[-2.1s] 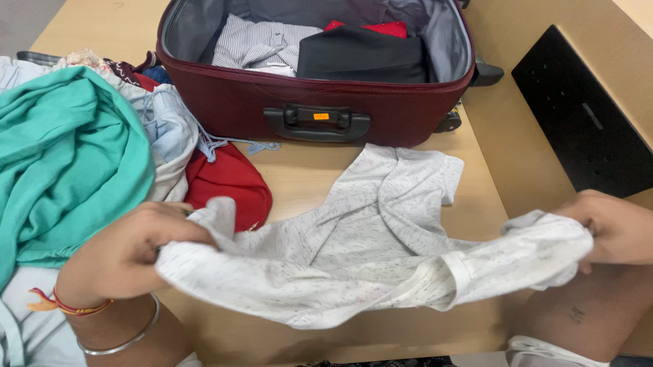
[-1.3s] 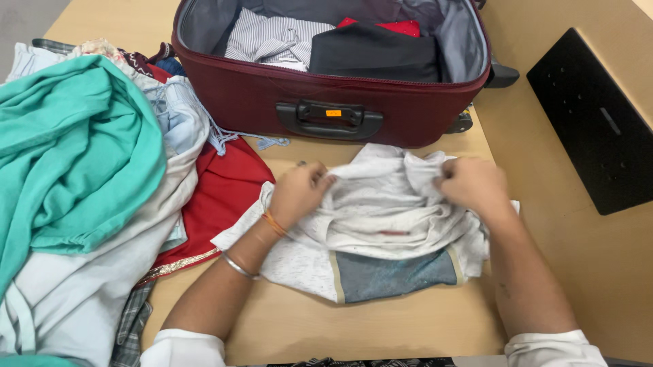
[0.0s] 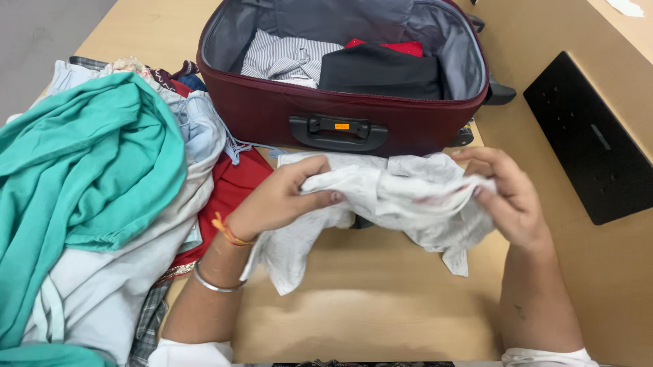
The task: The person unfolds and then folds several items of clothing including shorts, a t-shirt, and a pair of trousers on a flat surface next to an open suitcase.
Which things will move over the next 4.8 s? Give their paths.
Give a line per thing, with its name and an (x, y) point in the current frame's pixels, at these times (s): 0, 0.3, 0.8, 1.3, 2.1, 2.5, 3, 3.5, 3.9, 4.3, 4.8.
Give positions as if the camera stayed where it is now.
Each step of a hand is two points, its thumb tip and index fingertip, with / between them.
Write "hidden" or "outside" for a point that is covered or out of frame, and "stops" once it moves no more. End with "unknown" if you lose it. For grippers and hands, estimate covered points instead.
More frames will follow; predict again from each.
white speckled t-shirt with teal print: (383, 199) (417, 221) (426, 223) (244, 277) (16, 249) (14, 250) (66, 253) outside (94, 199) stops
white garment with dark trim: (296, 81) (296, 81) (296, 81) (296, 81) (296, 81) (296, 81) (296, 81) (296, 81) (296, 81) (279, 116) (301, 75)
maroon suitcase: (342, 77) (342, 77) (342, 77) (342, 77) (342, 77) (342, 77) (342, 77) (361, 81) (328, 87) (342, 84) (343, 81)
left hand: (342, 200)/(335, 193) (359, 158)/(389, 154) (290, 261)/(321, 240) (33, 342)/(47, 295) outside (71, 167)/(14, 152) (64, 174)/(8, 160) (135, 131)/(82, 95) (292, 57)/(282, 39) (278, 119)/(278, 99) (288, 60)/(285, 59)
right hand: (474, 188)/(462, 154) (457, 227)/(425, 158) (600, 110)/(577, 103) (428, 132)/(413, 140) (80, 67)/(81, 23) (67, 100)/(71, 76) (114, 146)/(99, 111) (348, 137)/(364, 103) (330, 152)/(341, 135) (344, 148)/(355, 134) (345, 151)/(356, 127)

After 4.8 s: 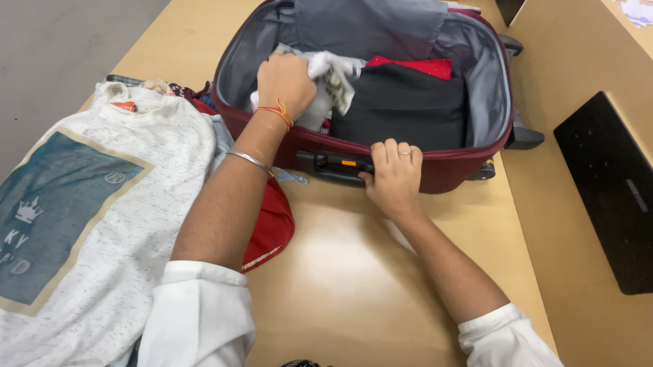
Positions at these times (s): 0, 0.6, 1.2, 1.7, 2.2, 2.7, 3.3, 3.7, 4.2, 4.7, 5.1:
white garment with dark trim: (321, 90) (407, 186) (402, 246) (398, 245) (387, 241) (403, 216) (380, 255) (381, 267) (383, 238) (399, 280) (368, 257)
maroon suitcase: (362, 102) (360, 123) stops
left hand: (308, 74)/(305, 73) (383, 222)/(408, 207) (369, 267)/(378, 236) (351, 251)/(363, 232) (341, 238)/(348, 222) (284, 211)/(281, 202) (373, 275)/(368, 239) (360, 275)/(369, 265) (330, 232)/(334, 215) (375, 309)/(376, 274) (297, 242)/(285, 232)
right hand: (361, 174)/(374, 152) (423, 192)/(387, 186) (428, 223)/(425, 210) (428, 224)/(444, 212) (401, 259)/(404, 252) (510, 194)/(518, 200) (386, 287)/(398, 261) (391, 272)/(398, 255) (466, 198)/(464, 199) (377, 244)/(394, 225) (379, 210)/(389, 197)

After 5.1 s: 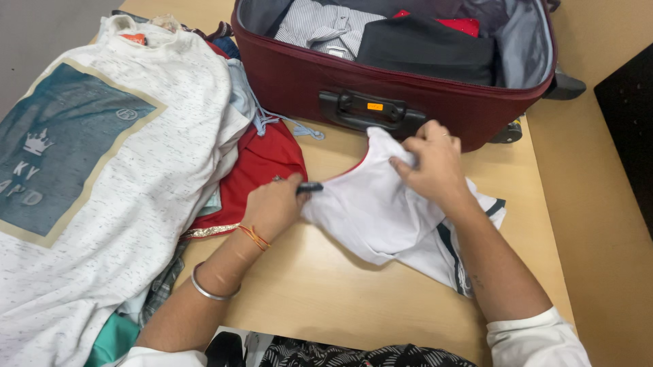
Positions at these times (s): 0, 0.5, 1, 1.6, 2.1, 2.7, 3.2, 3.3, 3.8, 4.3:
white garment with dark trim: (383, 209) (375, 148) (330, 141) (60, 273) (107, 219) (82, 203) (51, 223) (48, 218) (93, 174) (93, 174)
maroon suitcase: (390, 65) (390, 65) (390, 65) (390, 65) (390, 65) (390, 65) (390, 65) (390, 65) (395, 44) (400, 32)
left hand: (308, 197)/(295, 187) (375, 186)/(314, 129) (165, 191)/(161, 172) outside (97, 104)/(68, 80) (122, 116)/(87, 94) (106, 125)/(71, 101) (125, 120)/(77, 99) (400, 50)/(391, 30) (378, 72)/(361, 69)
right hand: (393, 165)/(404, 153) (387, 92)/(379, 69) (411, 72)/(407, 51) (185, 96)/(162, 67) (100, 105)/(78, 59) (143, 135)/(121, 101) (360, 89)/(381, 54) (383, 109)/(419, 56) (393, 128)/(425, 88) (391, 126)/(419, 96)

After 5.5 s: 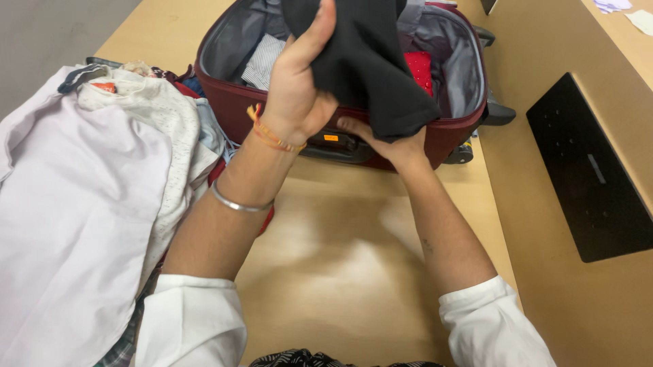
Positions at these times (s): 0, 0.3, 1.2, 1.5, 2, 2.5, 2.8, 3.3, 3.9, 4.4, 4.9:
black trousers: (367, 61) (295, 116) (272, 233) (279, 239) (271, 234) (268, 231) (264, 235) (263, 236) (261, 237) (260, 238) (263, 233)
left hand: (318, 13)/(348, 10) (159, 163)/(205, 114) (126, 203)/(122, 198) (281, 216)/(279, 199) (360, 230)/(366, 227) (360, 227)/(357, 229) (359, 230)/(357, 224) (355, 238)/(360, 230) (356, 234)/(353, 225) (347, 219)/(352, 210) (350, 214)/(350, 211)
right hand: (340, 129)/(370, 75) (377, 100)/(376, 71) (443, 202)/(444, 196) (379, 213)/(380, 207) (381, 215)/(380, 207) (371, 239)/(364, 222) (367, 238)/(365, 226) (369, 246)/(365, 230) (368, 242)/(363, 230) (359, 228)/(360, 216) (363, 223)/(365, 213)

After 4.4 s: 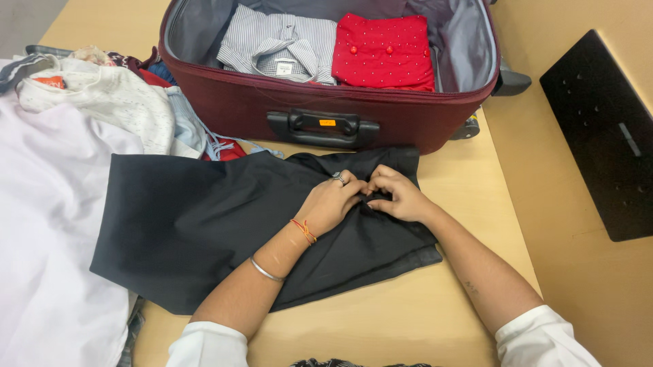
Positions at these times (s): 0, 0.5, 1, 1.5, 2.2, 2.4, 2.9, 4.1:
black trousers: (267, 224) (270, 220) (269, 218) (267, 220) (286, 225) (293, 221) (338, 231) (337, 224)
left hand: (359, 199)/(363, 188) (361, 193)/(361, 190) (358, 200)/(365, 190) (340, 182)/(345, 170) (276, 140)/(281, 126) (251, 152)/(265, 128) (358, 185)/(378, 187) (333, 191)/(323, 156)
right hand: (370, 207)/(370, 195) (374, 201)/(376, 191) (378, 183)/(388, 174) (403, 165)/(401, 174) (390, 216)/(408, 179) (411, 193)/(405, 186) (411, 185)/(368, 185) (368, 218)/(363, 199)

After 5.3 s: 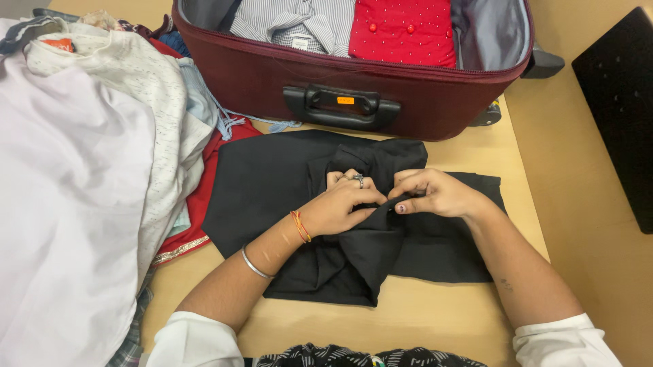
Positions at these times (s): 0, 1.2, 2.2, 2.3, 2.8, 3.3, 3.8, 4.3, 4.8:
black trousers: (347, 219) (360, 212) (360, 219) (355, 231) (345, 204) (341, 236) (335, 238) stops
left hand: (373, 213)/(383, 208) (353, 163)/(350, 166) (340, 205)/(341, 184) (328, 210)/(334, 198) (250, 121)/(228, 89) (354, 196)/(342, 201) (356, 163)/(360, 154) (357, 178)/(352, 169) (363, 183)/(360, 176)
right hand: (398, 211)/(389, 203) (414, 186)/(423, 168) (461, 232)/(452, 179) (474, 228)/(459, 182) (442, 167)/(451, 150) (378, 190)/(378, 159) (363, 179)/(377, 159) (366, 182)/(363, 164) (377, 174)/(373, 169)

